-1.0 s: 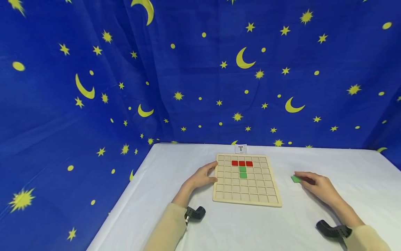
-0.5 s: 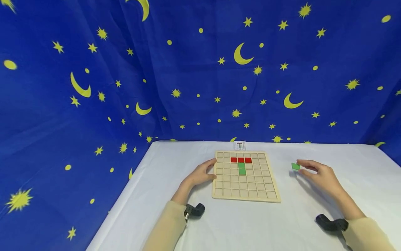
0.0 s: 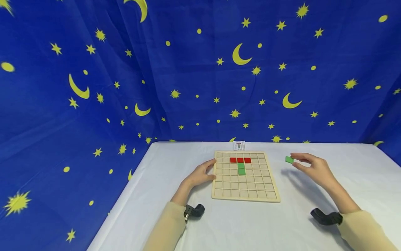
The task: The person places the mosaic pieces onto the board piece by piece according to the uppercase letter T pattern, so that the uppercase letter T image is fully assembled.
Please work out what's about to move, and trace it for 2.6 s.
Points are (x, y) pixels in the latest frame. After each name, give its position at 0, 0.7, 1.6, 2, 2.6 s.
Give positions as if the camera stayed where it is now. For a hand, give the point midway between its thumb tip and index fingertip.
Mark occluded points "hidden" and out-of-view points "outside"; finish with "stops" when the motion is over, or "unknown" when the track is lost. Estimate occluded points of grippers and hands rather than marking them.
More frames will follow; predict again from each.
green square mosaic tile: (289, 160) (263, 162) (243, 171) (242, 174) (242, 177)
right hand: (290, 159) (264, 161) (244, 171) (242, 174) (242, 177)

